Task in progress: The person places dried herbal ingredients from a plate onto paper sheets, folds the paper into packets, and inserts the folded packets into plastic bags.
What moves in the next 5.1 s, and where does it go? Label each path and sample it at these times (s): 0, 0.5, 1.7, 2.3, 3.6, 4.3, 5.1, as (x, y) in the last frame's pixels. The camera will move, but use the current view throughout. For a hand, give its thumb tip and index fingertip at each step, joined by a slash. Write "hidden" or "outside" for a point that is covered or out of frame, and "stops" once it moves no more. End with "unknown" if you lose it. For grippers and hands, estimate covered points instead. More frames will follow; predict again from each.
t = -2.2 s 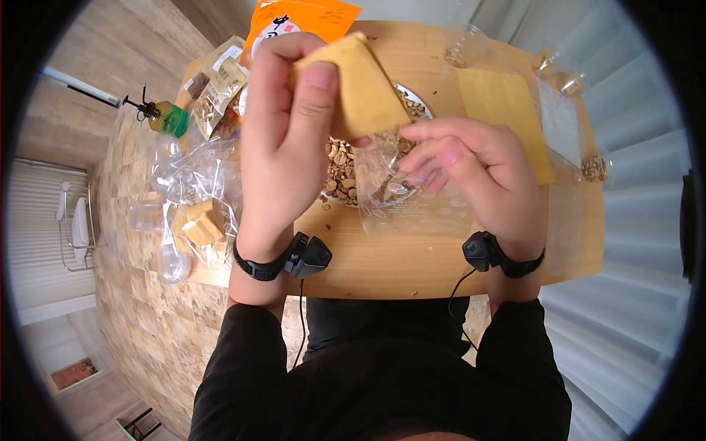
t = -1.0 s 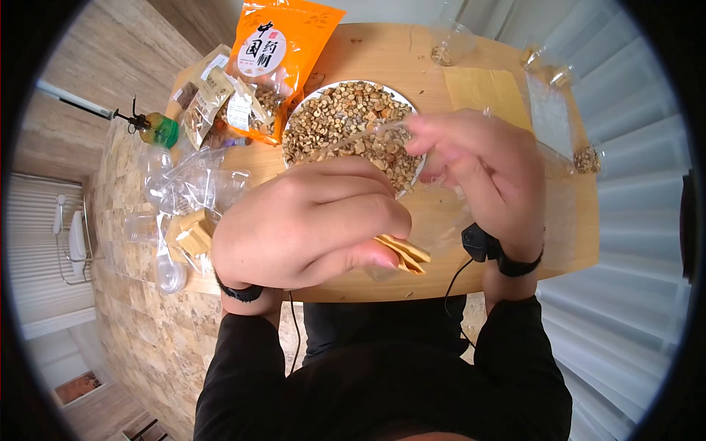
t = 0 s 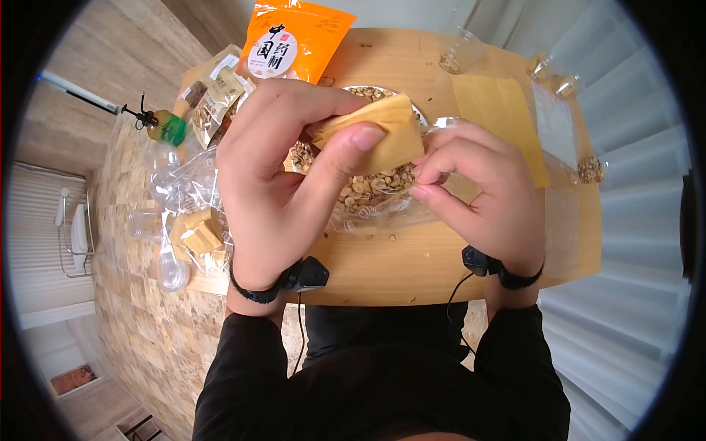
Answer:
folded yellow paper packet: (377, 135) (402, 176) (382, 199) (386, 186) (384, 159) (327, 239) (212, 254)
clear plastic bag: (392, 190) (406, 165) (406, 168) (407, 157) (409, 145) (340, 177) (207, 210)
left hand: (367, 141)/(351, 116) (374, 136)/(360, 84) (350, 108)/(344, 100) (337, 107)/(324, 92) (356, 114)/(344, 83) (281, 168)/(288, 158) (163, 185)/(150, 172)
right hand: (427, 190)/(435, 183) (450, 150)/(462, 145) (497, 125)/(485, 109) (520, 116)/(501, 101) (501, 132)/(508, 100) (583, 186)/(547, 133) (518, 203)/(504, 174)

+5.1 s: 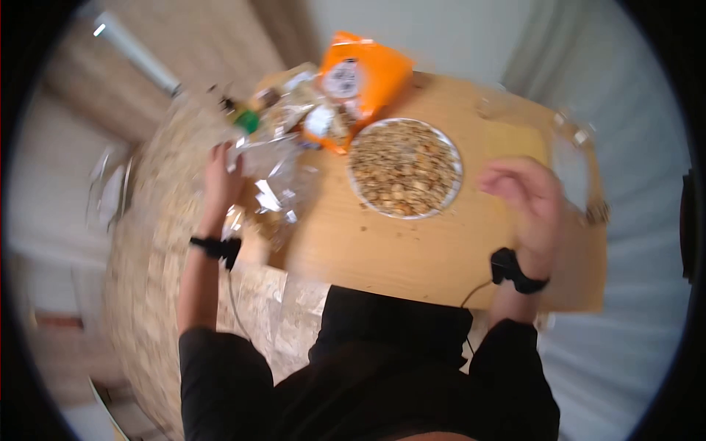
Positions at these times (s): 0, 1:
clear plastic bag: (270, 187) (288, 187)
yellow paper sheet: (516, 152) (513, 173)
left hand: (239, 157)/(231, 143) (282, 202)/(284, 183)
right hand: (497, 182)/(488, 165) (543, 202)/(546, 191)

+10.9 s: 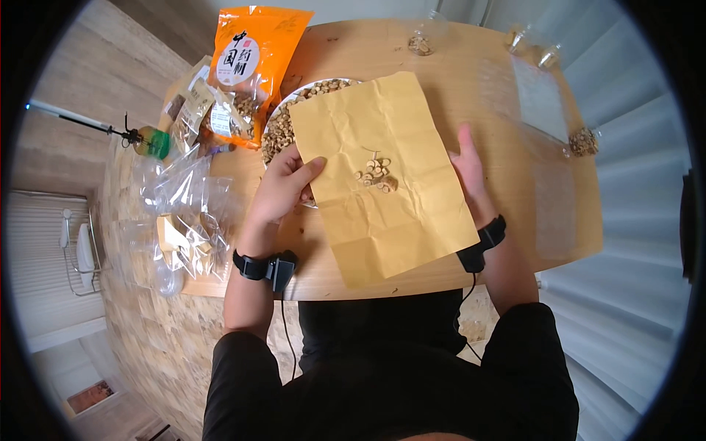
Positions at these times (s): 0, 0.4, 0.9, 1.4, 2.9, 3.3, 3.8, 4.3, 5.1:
yellow paper sheet: (382, 179) (380, 180) (392, 205) (375, 208) (376, 182) (379, 132) (372, 129) (362, 141) (363, 160)
left hand: (322, 159)/(327, 156) (317, 157)/(324, 150) (305, 156)/(323, 154) (316, 159)/(315, 150) (319, 170)/(320, 160) (309, 148)/(314, 149) (307, 146)/(310, 145) (313, 144)/(286, 112) (318, 157)/(312, 148)

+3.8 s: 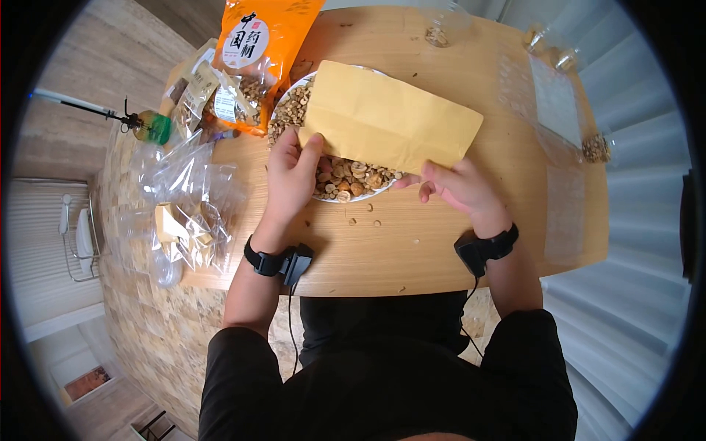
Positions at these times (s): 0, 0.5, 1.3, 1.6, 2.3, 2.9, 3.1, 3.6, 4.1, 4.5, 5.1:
yellow paper sheet: (389, 120) (379, 133) (377, 153) (374, 150) (357, 173) (373, 199) (375, 199) (381, 194) (380, 193) (383, 201) (380, 220)
left hand: (319, 135)/(322, 134) (326, 134)/(297, 97) (329, 147)/(323, 138) (325, 140)/(322, 139) (332, 140)/(333, 121) (352, 160)/(354, 147) (353, 163)/(354, 142) (360, 175)/(376, 150) (352, 161)/(371, 147) (351, 163)/(356, 182) (368, 181)/(363, 202)
right hand: (428, 162)/(409, 144) (427, 148)/(410, 142) (428, 149)/(426, 138) (432, 148)/(432, 138) (377, 212)/(370, 211) (391, 219)/(386, 241) (390, 214)/(382, 235) (392, 198)/(381, 218) (392, 192)/(384, 213) (393, 192)/(387, 214) (385, 216)/(389, 238)

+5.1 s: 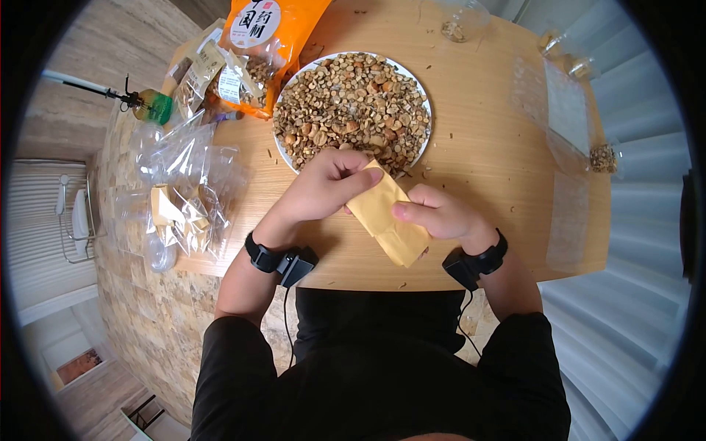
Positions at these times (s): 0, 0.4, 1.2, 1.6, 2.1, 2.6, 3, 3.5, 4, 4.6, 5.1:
yellow paper sheet: (387, 214) (385, 225) (405, 164) (400, 169) (395, 169) (395, 167) (397, 160) (391, 157) (394, 159) (397, 166) (395, 179)
left hand: (378, 172)/(371, 194) (376, 170)/(370, 192) (373, 169)/(383, 141) (388, 196)/(397, 180) (380, 190)/(385, 180) (386, 196)/(394, 185) (386, 181)/(382, 181) (380, 163)/(374, 135) (381, 170)/(377, 193) (385, 171)/(383, 202) (388, 182)/(394, 178)
right hand: (393, 209)/(394, 232) (391, 210)/(394, 230) (419, 157)/(391, 162) (412, 163)/(394, 173) (406, 166)/(398, 186) (399, 175)/(394, 193) (399, 185)/(392, 198) (396, 183)/(395, 207) (402, 178)/(403, 206) (406, 186)/(413, 218) (405, 185)/(402, 216)

